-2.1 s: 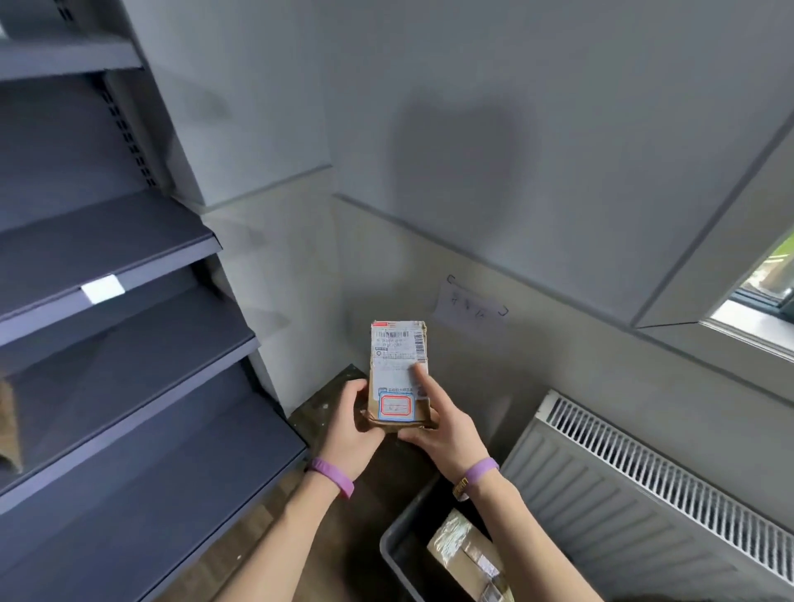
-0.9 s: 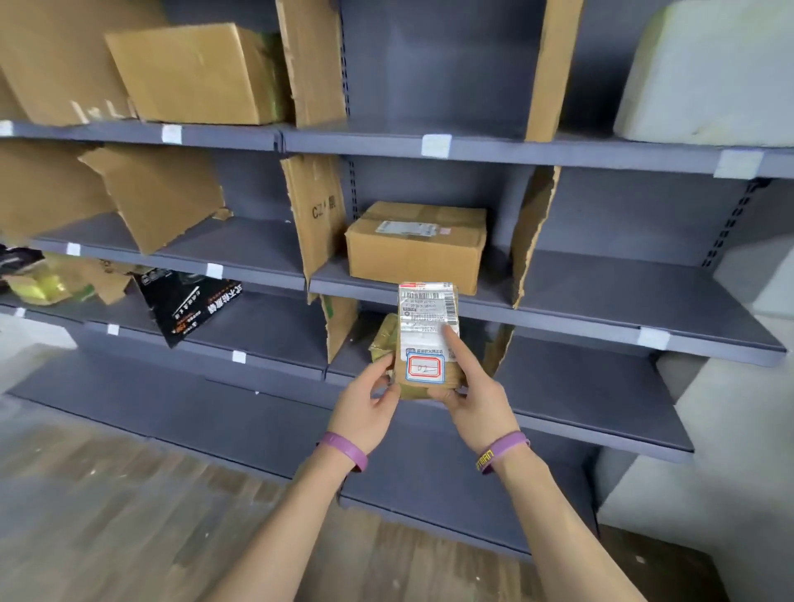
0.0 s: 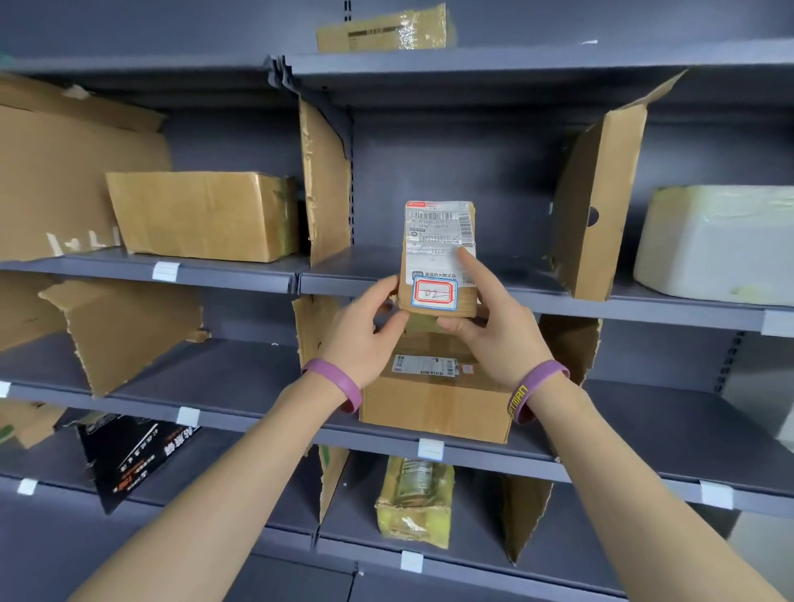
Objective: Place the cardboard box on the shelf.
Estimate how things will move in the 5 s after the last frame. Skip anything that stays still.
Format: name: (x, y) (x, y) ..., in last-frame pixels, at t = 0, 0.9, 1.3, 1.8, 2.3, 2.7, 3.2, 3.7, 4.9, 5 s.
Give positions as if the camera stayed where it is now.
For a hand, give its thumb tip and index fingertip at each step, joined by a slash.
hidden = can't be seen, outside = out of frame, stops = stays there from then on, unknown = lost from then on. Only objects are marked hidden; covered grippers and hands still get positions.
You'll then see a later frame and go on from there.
small taped cardboard box: (438, 258) (438, 253) (442, 250) (444, 250) (446, 247) (447, 241) (447, 241) hidden hidden hidden
left hand: (405, 310)/(414, 275) (411, 242)/(414, 237) (416, 240)/(415, 231) (410, 251)/(387, 216) (402, 263)/(401, 271) (432, 260)/(439, 225) (766, 562)/(777, 484) unknown
right hand: (441, 323)/(459, 250) (435, 238)/(455, 209) (440, 233)/(453, 217) (444, 244)/(477, 209) (433, 261)/(449, 235) (448, 273)/(474, 230) outside unknown

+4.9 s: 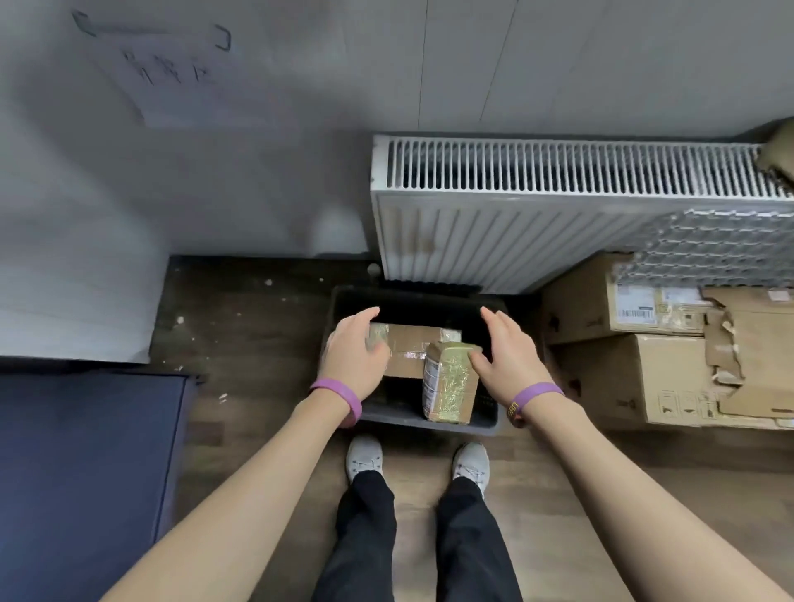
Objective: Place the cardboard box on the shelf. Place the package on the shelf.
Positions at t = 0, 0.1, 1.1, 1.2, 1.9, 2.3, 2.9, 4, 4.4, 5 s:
long narrow taped package: (450, 382) (450, 382) (456, 367) (453, 365) (446, 282) (438, 244) (454, 322) (41, 342) outside outside
left hand: (378, 339)/(378, 304) (405, 353)/(403, 322) (437, 391)/(432, 373) (441, 389)/(436, 369) (431, 327)/(411, 270) (446, 329)/(387, 245) (448, 443)/(418, 219) (53, 366)/outside outside outside
right hand: (472, 347)/(483, 307) (472, 358)/(478, 322) (442, 406)/(462, 362) (445, 406)/(462, 355) (471, 312)/(471, 255) (401, 423)/(444, 242) (514, 361)/(421, 248) outside outside unknown

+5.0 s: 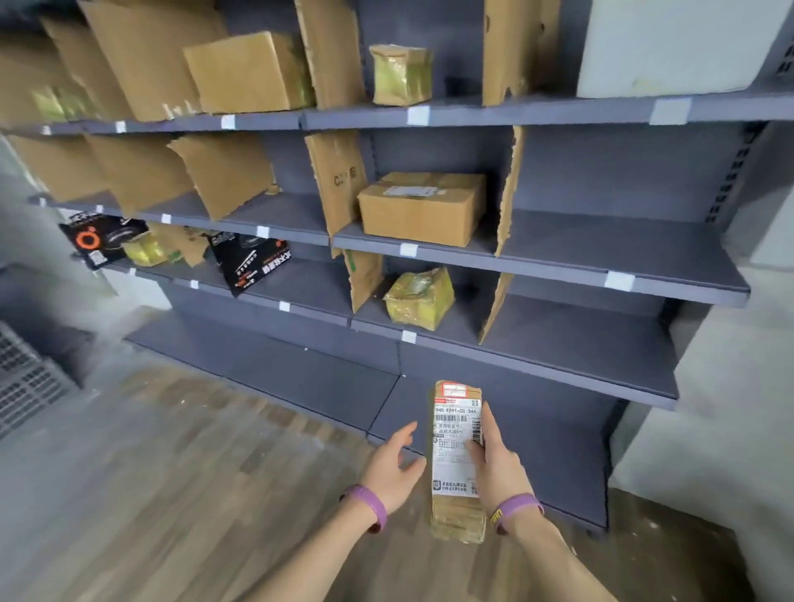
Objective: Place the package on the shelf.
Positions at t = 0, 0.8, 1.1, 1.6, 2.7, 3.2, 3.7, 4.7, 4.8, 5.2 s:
long narrow taped package: (457, 459) (254, 393) (238, 380) (201, 329) (87, 295) (116, 274) (162, 254) (183, 250) stops
left hand: (423, 457)/(415, 421) (246, 400)/(252, 370) (232, 392)/(238, 361) (196, 343)/(203, 318) (92, 314)/(89, 290) (112, 287)/(117, 272) (159, 269)/(165, 255) (181, 265)/(192, 258) stops
right hand: (471, 444)/(480, 398) (275, 381)/(283, 355) (257, 370)/(267, 348) (214, 324)/(219, 311) (105, 294)/(108, 284) (131, 273)/(135, 265) (180, 258)/(187, 255) (186, 268)/(200, 256) (186, 271)/(198, 259) (188, 274)/(198, 260)

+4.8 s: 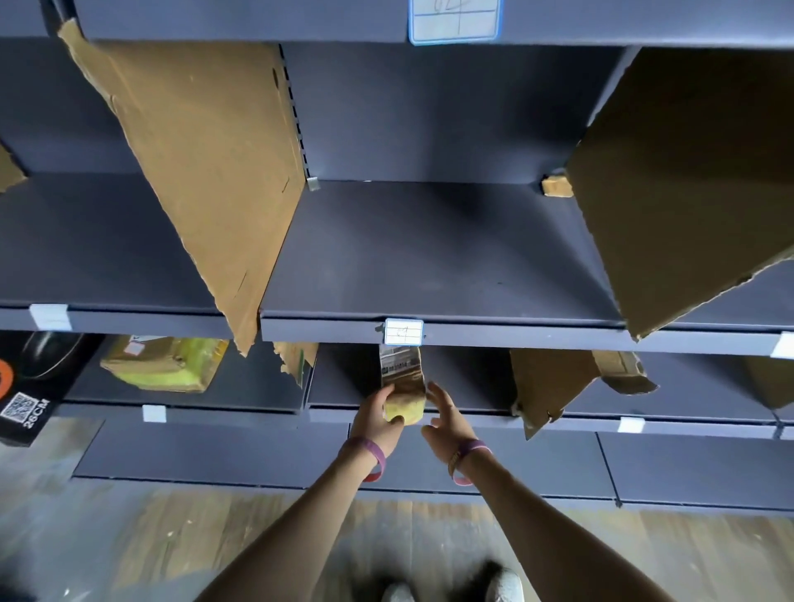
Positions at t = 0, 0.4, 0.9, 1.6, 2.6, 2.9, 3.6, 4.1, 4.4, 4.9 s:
long narrow taped package: (402, 384) (405, 381) (409, 371) (412, 370) hidden hidden hidden hidden hidden hidden
left hand: (397, 418)/(392, 386) (401, 422)/(397, 384) (404, 399)/(401, 360) (464, 439)/(459, 403) outside outside outside outside outside outside
right hand: (431, 429)/(423, 382) (437, 432)/(424, 385) (440, 410)/(424, 360) (499, 460)/(501, 411) outside unknown

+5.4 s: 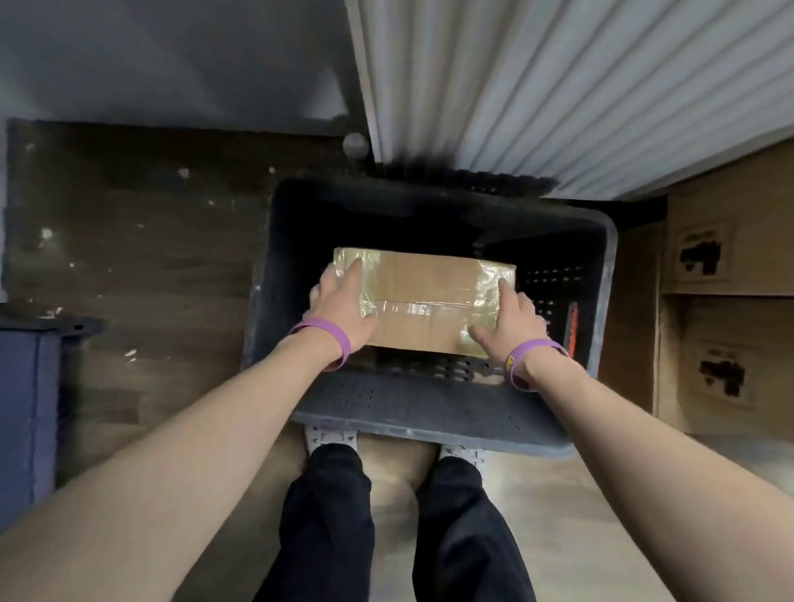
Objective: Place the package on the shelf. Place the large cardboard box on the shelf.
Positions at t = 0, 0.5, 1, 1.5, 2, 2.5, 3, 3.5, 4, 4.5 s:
large cardboard box with yellow tape: (422, 303) (418, 322) (466, 467) hidden hidden hidden hidden hidden hidden hidden
left hand: (368, 316)/(357, 259) (362, 323)/(336, 250) unknown
right hand: (470, 326)/(500, 281) (479, 326)/(523, 271) unknown

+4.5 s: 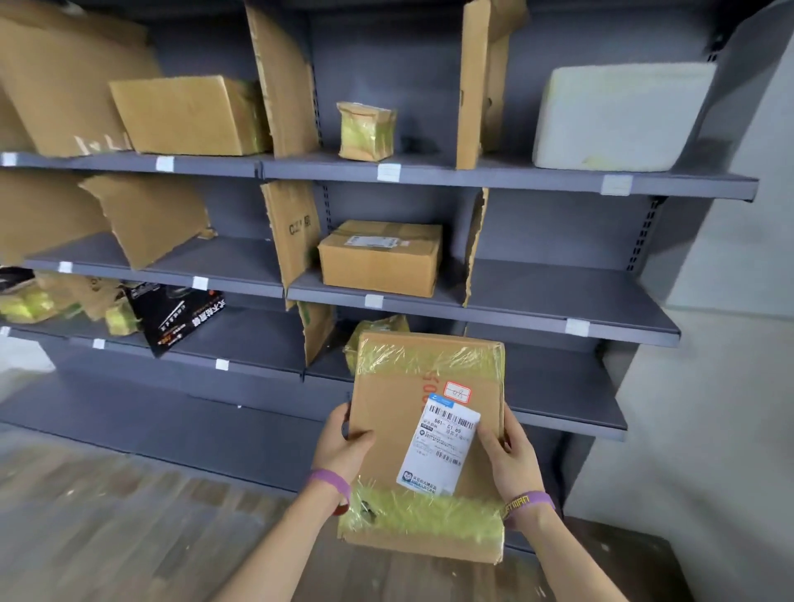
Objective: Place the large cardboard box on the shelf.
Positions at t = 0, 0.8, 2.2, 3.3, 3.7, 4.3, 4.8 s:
large cardboard box with yellow tape: (426, 444) (359, 367) (89, 352) outside outside outside outside
left hand: (373, 435)/(368, 407) (313, 363)/(312, 329) (28, 372)/(21, 360) outside outside outside outside
right hand: (479, 420)/(491, 396) (406, 351)/(419, 338) (138, 339)/(151, 320) (10, 309)/(17, 296) (20, 296)/(30, 285) outside outside

